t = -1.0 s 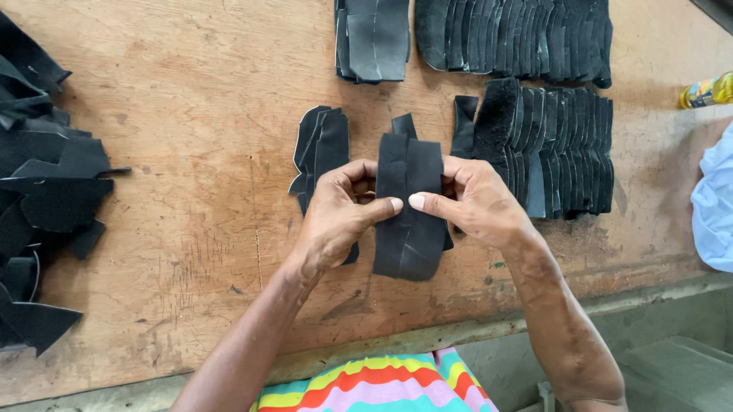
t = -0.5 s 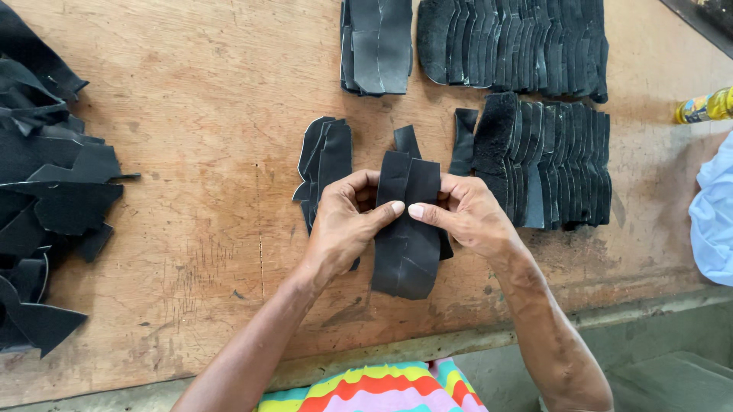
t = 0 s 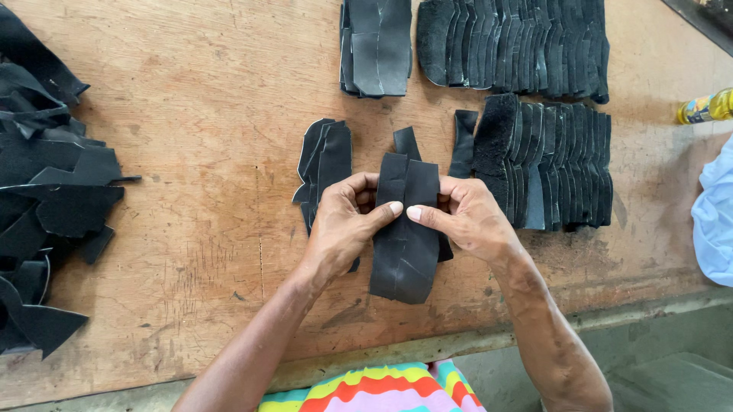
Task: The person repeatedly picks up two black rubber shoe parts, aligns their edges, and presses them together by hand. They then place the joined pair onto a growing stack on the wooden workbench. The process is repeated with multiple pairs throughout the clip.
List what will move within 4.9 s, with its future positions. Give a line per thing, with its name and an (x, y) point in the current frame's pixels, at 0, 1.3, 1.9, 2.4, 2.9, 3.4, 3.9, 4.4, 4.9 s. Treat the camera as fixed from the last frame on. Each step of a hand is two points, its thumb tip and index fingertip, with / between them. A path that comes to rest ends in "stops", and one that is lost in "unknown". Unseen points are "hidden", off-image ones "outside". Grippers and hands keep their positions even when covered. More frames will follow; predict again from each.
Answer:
black rubber shoe part pair: (405, 224) (403, 207) (406, 207) (408, 206) (408, 212) (410, 213) (412, 211) (410, 222) (410, 214)
right hand: (413, 212)/(408, 197) (415, 198)/(420, 179) (417, 203)/(410, 189) (416, 201)/(410, 191) (413, 209)/(408, 201) (417, 209)/(415, 203) (421, 199)/(419, 190) (420, 214)/(417, 197) (420, 204)/(420, 191)

